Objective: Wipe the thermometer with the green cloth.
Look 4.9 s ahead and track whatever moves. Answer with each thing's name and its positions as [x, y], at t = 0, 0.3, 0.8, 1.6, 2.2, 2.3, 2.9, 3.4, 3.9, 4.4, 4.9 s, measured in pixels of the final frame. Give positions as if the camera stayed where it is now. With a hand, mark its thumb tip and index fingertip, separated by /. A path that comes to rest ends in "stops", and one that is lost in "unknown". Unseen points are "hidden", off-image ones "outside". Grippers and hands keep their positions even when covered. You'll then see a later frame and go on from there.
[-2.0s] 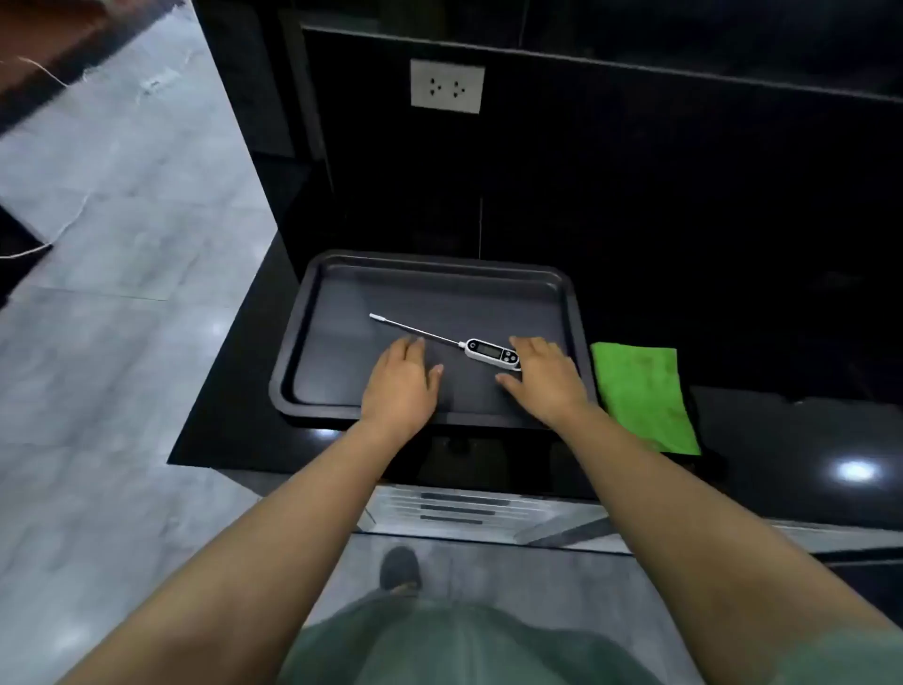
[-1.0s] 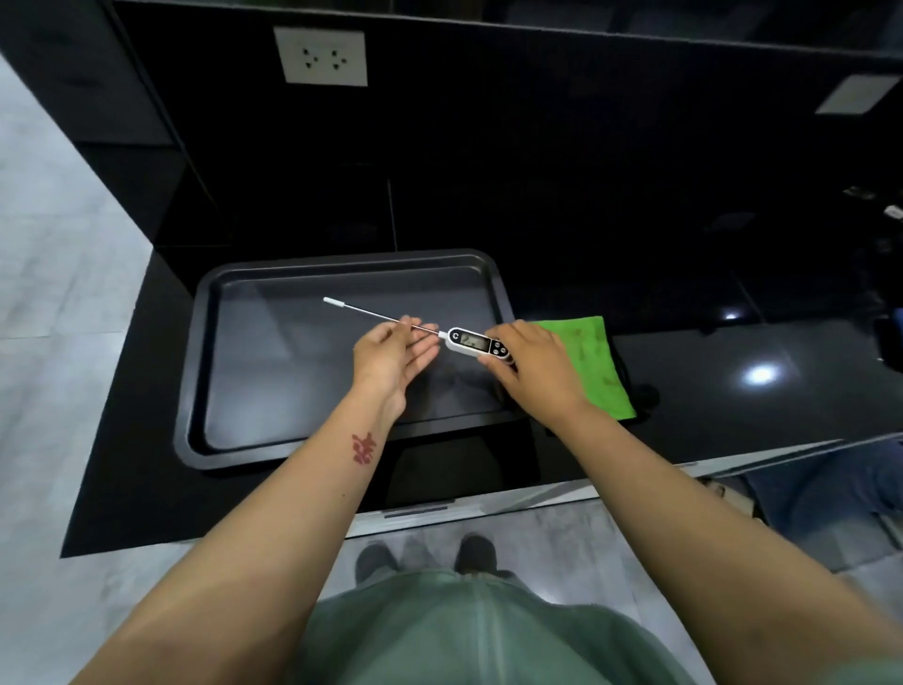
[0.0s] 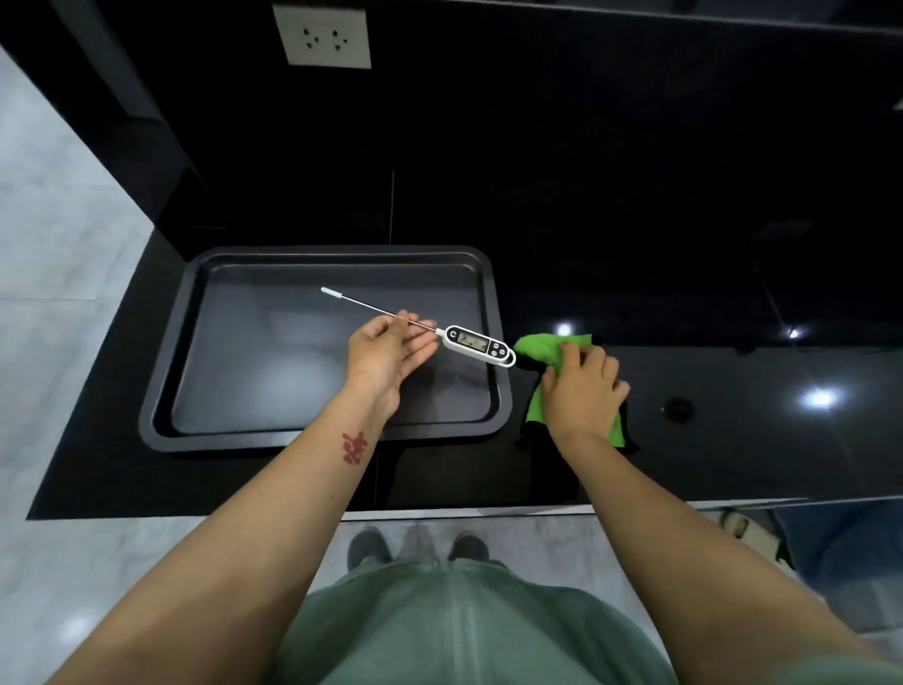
white digital probe thermometer: [437, 332] [411, 316] [394, 309] [404, 308] [403, 308] [396, 305] [373, 296] [365, 303] [375, 306] [361, 303] [371, 308]
green cloth: [567, 381] [535, 351] [445, 354] [448, 361] [443, 358] [451, 361] [443, 362] [433, 360] [433, 367] [434, 375] [425, 366]
left hand: [403, 313]/[417, 320] [376, 301]/[389, 308] [361, 293]/[371, 299] [349, 272]/[362, 275] [347, 265]/[356, 271] [340, 269]/[348, 273] [317, 254]/[323, 255] [314, 260]/[314, 270] [325, 263]/[325, 269] [316, 263]/[315, 265] [328, 268]/[322, 273]
right hand: [554, 370]/[570, 350] [547, 330]/[547, 313] [441, 307]/[430, 296] [422, 315]/[443, 317] [429, 294]/[439, 302] [436, 294]/[442, 306] [424, 293]/[429, 309] [412, 287]/[410, 295] [409, 296]/[412, 335] [409, 305]/[425, 331] [406, 293]/[415, 327]

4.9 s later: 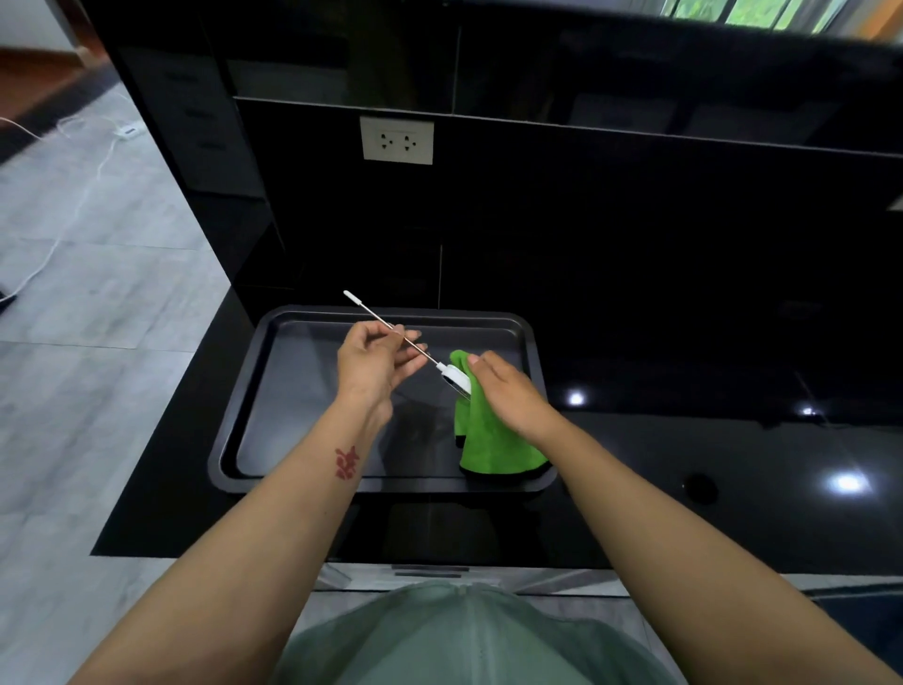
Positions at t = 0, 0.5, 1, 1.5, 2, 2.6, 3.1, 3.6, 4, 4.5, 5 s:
white digital probe thermometer: [439, 366] [439, 366] [436, 357] [437, 356] [437, 351] [432, 340] [434, 344] [434, 342] [429, 333] [395, 312] [495, 361]
green cloth: [488, 421] [490, 414] [482, 406] [479, 402] [479, 397] [488, 396] [483, 398] [483, 399] [480, 401] [484, 405] [510, 333]
left hand: [400, 329]/[397, 332] [402, 327]/[399, 335] [394, 321]/[390, 329] [396, 320]/[392, 327] [395, 315]/[392, 322] [390, 308]/[390, 309] [397, 311]/[398, 315] [394, 309]/[396, 310] [390, 301]/[392, 305] [422, 324]/[425, 330] [495, 388]/[493, 403]
right hand: [469, 354]/[474, 385] [475, 346]/[488, 375] [460, 363]/[468, 363] [459, 351]/[471, 360] [462, 347]/[475, 357] [474, 340]/[486, 361] [467, 338]/[476, 362] [465, 342]/[476, 358] [475, 338]/[481, 361] [492, 348]/[497, 358] [530, 321]/[535, 310]

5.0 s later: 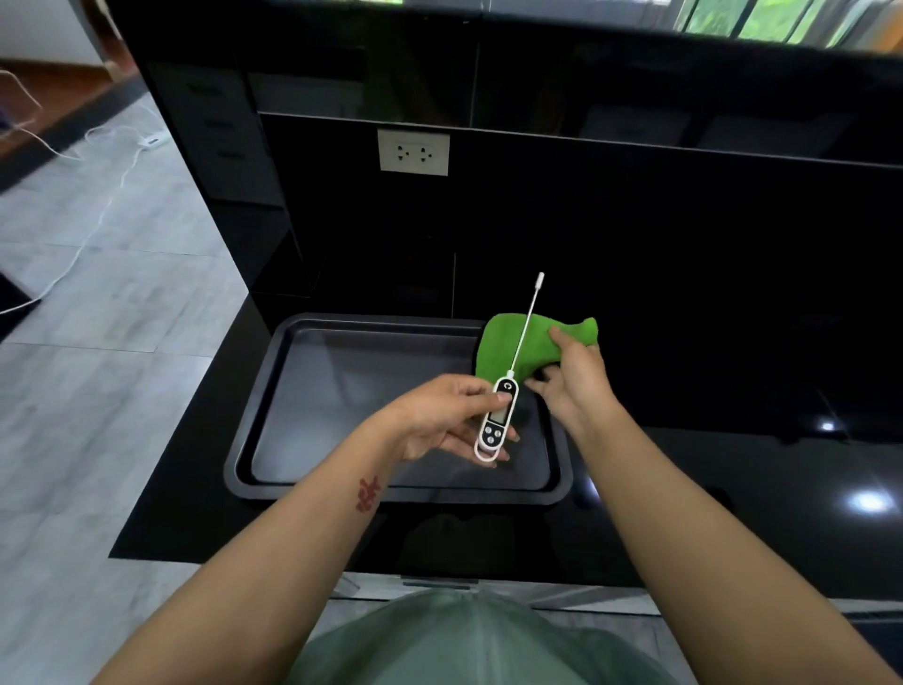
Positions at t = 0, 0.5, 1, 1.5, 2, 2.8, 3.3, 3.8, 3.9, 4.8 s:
white digital probe thermometer: [511, 371] [508, 375] [507, 370] [501, 358] [495, 363] [465, 389] [429, 383] [475, 410] [483, 406] [484, 370]
green cloth: [525, 343] [499, 341] [505, 323] [500, 325] [503, 331] [524, 339] [519, 376] [511, 345] [513, 342] [489, 340]
left hand: [510, 399]/[507, 413] [507, 396]/[501, 415] [497, 403]/[497, 408] [491, 380]/[486, 394] [485, 382]/[480, 397] [447, 404]/[447, 417] [404, 382]/[409, 395] [461, 443]/[451, 438] [472, 438]/[461, 434] [475, 399]/[463, 403]
right hand: [546, 332]/[550, 321] [536, 320]/[533, 318] [532, 309]/[525, 305] [522, 308]/[517, 308] [526, 311]/[521, 315] [555, 306]/[545, 317] [523, 341]/[519, 345] [538, 319]/[532, 318] [543, 319]/[536, 318] [511, 315]/[506, 318]

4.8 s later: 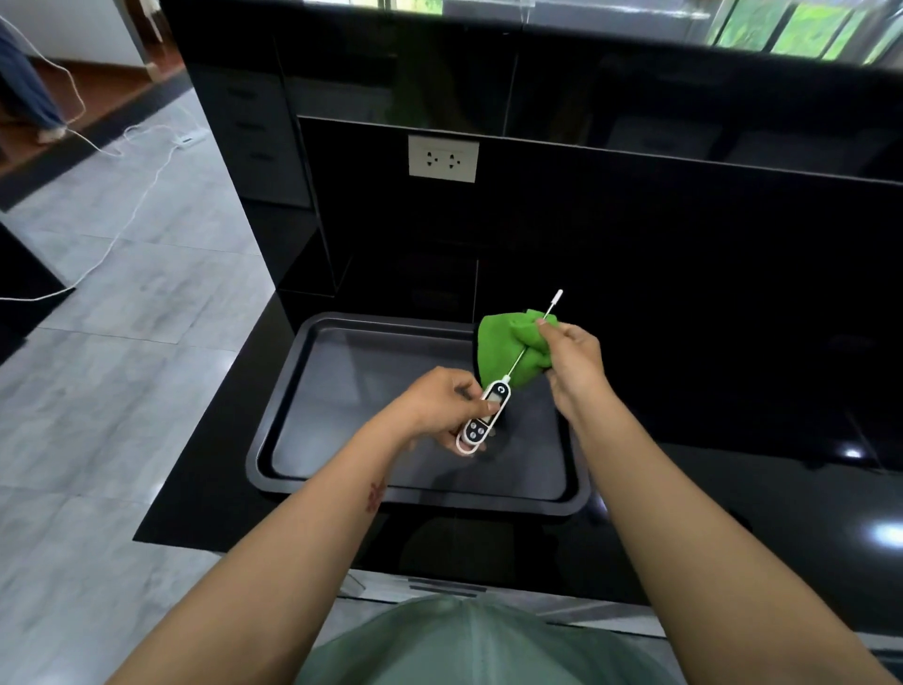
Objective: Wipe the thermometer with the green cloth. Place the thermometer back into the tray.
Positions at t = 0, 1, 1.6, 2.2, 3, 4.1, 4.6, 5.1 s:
white digital probe thermometer: [506, 377] [495, 366] [490, 389] [501, 378] [544, 375] [473, 379] [454, 418] [450, 428]
green cloth: [512, 347] [498, 381] [535, 354] [514, 369] [626, 456] [628, 447] stops
left hand: [497, 405]/[485, 409] [487, 395]/[473, 400] [472, 409]/[470, 414] [490, 399]/[483, 405] [542, 398]/[532, 406] [497, 401]/[484, 400] [449, 423]/[435, 385] [441, 443]/[431, 402]
right hand: [535, 323]/[530, 326] [504, 349]/[502, 353] [562, 325]/[554, 324] [533, 339]/[526, 340] [608, 397]/[610, 413] [486, 426]/[492, 368] [484, 436]/[478, 398] [487, 446]/[494, 405]

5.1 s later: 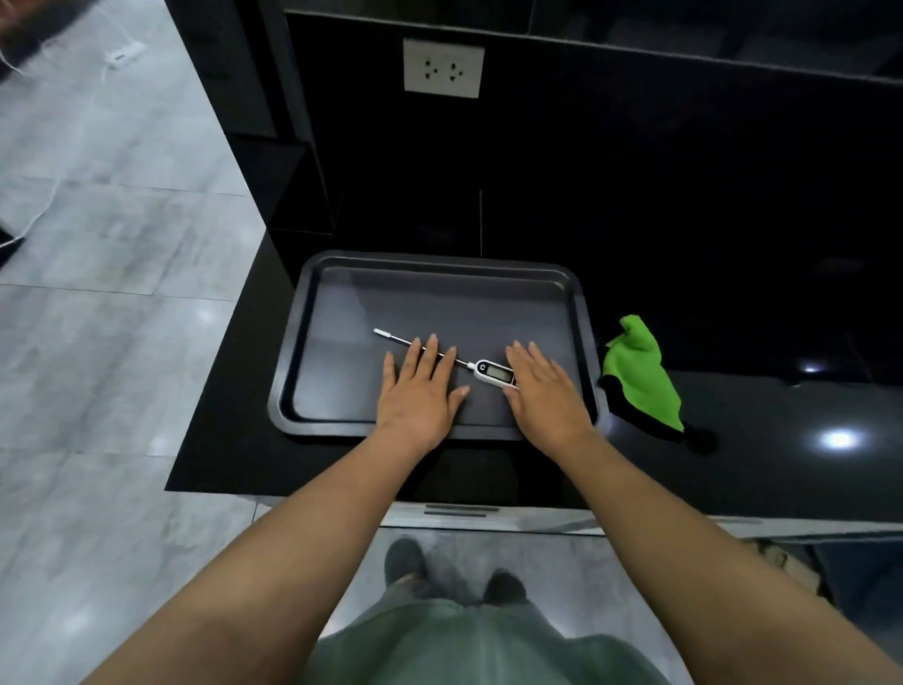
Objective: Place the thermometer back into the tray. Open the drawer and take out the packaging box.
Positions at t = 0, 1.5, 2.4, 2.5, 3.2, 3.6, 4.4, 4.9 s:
white drawer: [461, 513] [467, 491] [463, 536] [463, 547] [472, 558] stops
white packaging backing card: hidden hidden [497, 684] [497, 684] [497, 684] [471, 590] [470, 577] [502, 662]
clear plastic packaging shell: hidden hidden [495, 683] [495, 683] [495, 683] [470, 591] [469, 580] outside
left hand: [463, 380]/[449, 341] [460, 514]/[466, 514] [435, 576]/[466, 564] [429, 597]/[464, 584] [405, 594]/[374, 579] [452, 564]/[434, 518] [460, 542]/[436, 529] [465, 547]/[445, 519]
right hand: [508, 382]/[512, 341] [590, 494]/[611, 457] [589, 495]/[610, 456] [588, 497]/[608, 456] [512, 597]/[514, 552] [498, 571]/[503, 515] [496, 558]/[504, 536] [523, 580]/[529, 557]

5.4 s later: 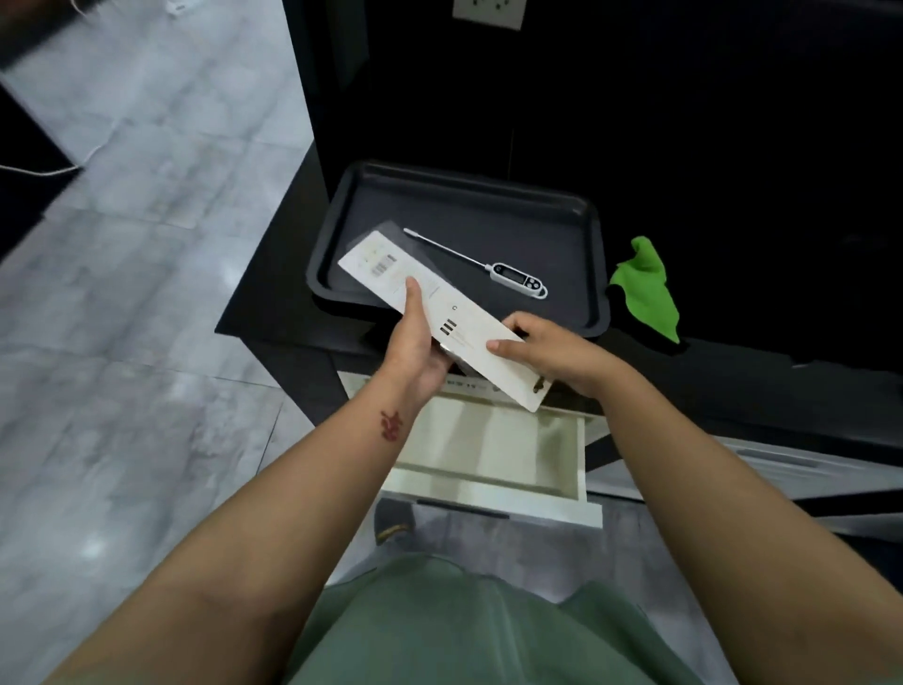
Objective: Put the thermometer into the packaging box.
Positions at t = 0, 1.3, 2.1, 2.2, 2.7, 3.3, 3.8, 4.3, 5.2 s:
white digital probe thermometer: [487, 267] [487, 267] [464, 225] [466, 236] [464, 248] [442, 230] [416, 216] [397, 217] [385, 227]
white packaging backing card: [444, 321] [557, 261] [560, 260] [560, 260] [560, 260] [549, 265] [544, 269] [558, 245] [574, 288]
clear plastic packaging shell: [444, 315] [454, 242] [441, 218] [443, 218] [458, 214] [439, 192] [411, 166] [396, 175] [385, 200]
left hand: [415, 278]/[458, 294] [426, 240]/[446, 256] [422, 229]/[426, 227] [424, 228]/[426, 227] [439, 226]/[460, 235] [461, 229]/[446, 219] [437, 224]/[435, 216] [424, 222]/[417, 215] [410, 226]/[411, 227]
right hand: [487, 341]/[495, 343] [546, 288]/[557, 266] [493, 251]/[496, 228] [496, 262]/[501, 241] [488, 266]/[476, 234] [545, 247]/[564, 230] [518, 263]/[557, 241] [526, 204]/[554, 227] [515, 255]/[546, 269]

